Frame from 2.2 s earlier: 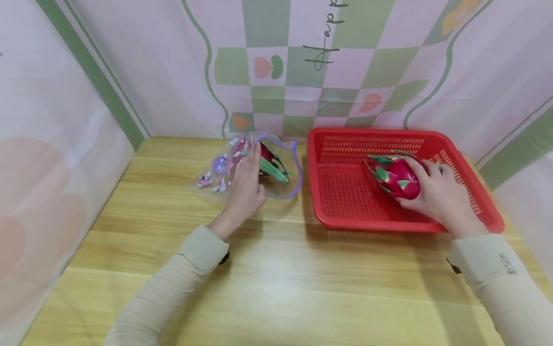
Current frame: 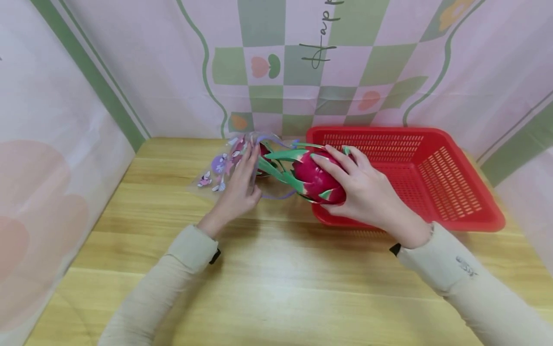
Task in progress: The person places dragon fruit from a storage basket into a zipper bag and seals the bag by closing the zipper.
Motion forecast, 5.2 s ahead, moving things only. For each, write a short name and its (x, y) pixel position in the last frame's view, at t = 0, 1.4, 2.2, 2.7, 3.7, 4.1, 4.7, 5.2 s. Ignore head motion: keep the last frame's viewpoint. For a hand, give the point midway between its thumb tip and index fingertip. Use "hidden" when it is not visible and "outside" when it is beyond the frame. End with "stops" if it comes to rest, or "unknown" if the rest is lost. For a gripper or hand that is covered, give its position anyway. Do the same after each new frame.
pink dragon fruit: (318, 176) (283, 170) (270, 170) (265, 169) (263, 170) (259, 172) (254, 172) (239, 171)
right hand: (330, 183) (294, 175) (283, 172) (275, 172) (272, 174) (271, 177) (266, 172) (264, 166)

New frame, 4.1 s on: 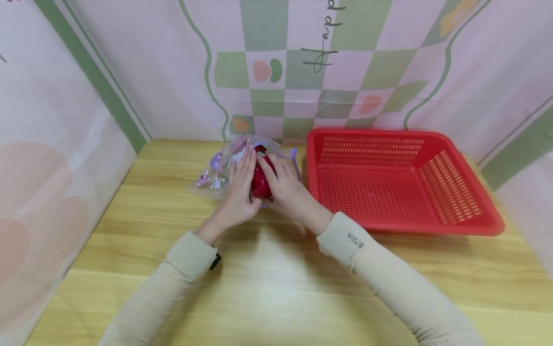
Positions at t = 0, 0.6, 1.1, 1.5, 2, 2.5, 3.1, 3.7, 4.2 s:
pink dragon fruit: (261, 175) (256, 175) (240, 173) (237, 176) (235, 177) (232, 176) (236, 179) stops
clear cartoon-print zipper bag: (238, 166) (238, 165) (239, 163) (240, 164) (242, 165) (241, 164) (246, 165) (250, 168) (251, 168)
left hand: (267, 175) (264, 175) (269, 173) (263, 172) (263, 174) (260, 171) (268, 177) (284, 191) (280, 204)
right hand: (272, 179) (267, 175) (266, 168) (260, 175) (259, 178) (258, 180) (280, 182) (299, 175) (290, 181)

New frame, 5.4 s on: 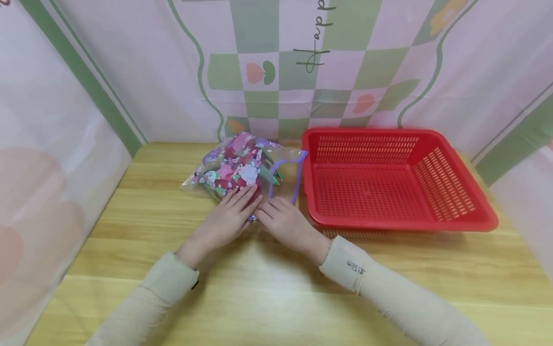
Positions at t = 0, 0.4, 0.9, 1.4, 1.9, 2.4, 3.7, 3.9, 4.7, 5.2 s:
left hand: (268, 209) (269, 211) (269, 214) (265, 211) (267, 210) (268, 201) (268, 198) (273, 196) (278, 186) (280, 190)
right hand: (268, 214) (271, 215) (273, 214) (277, 201) (274, 198) (274, 196) (288, 176) (287, 178) (285, 182) (289, 183)

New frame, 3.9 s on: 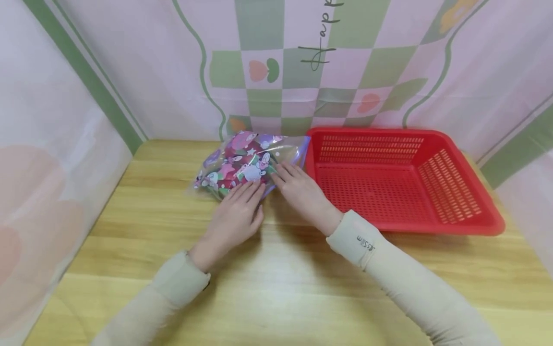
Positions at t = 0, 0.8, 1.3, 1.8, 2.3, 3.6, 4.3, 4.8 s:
pink dragon fruit: (239, 174) (240, 176) (241, 176) (239, 178) (237, 182) (239, 184) (243, 189) (241, 189)
clear cartoon-print zipper bag: (250, 164) (250, 166) (250, 166) (249, 167) (247, 171) (248, 173) (251, 178) (247, 177)
left hand: (275, 197) (281, 187) (282, 191) (278, 195) (275, 202) (275, 207) (235, 165) (229, 157)
right hand: (290, 178) (288, 182) (292, 184) (296, 171) (310, 162) (312, 169) (284, 186) (268, 185)

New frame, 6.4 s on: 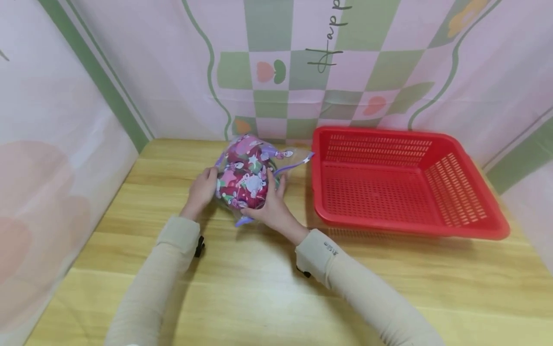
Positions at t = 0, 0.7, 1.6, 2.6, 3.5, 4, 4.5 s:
pink dragon fruit: (243, 188) (241, 187) (236, 185) (199, 181) (202, 179) (201, 182) (196, 184)
clear cartoon-print zipper bag: (247, 176) (245, 175) (239, 172) (197, 169) stops
pink dragon fruit: (248, 154) (244, 153) (236, 151) (191, 150) stops
left hand: (227, 166) (228, 170) (222, 166) (181, 168) (171, 166) (207, 148) (264, 155)
right hand: (269, 188) (266, 189) (260, 184) (224, 179) (233, 173) (248, 164) (301, 158)

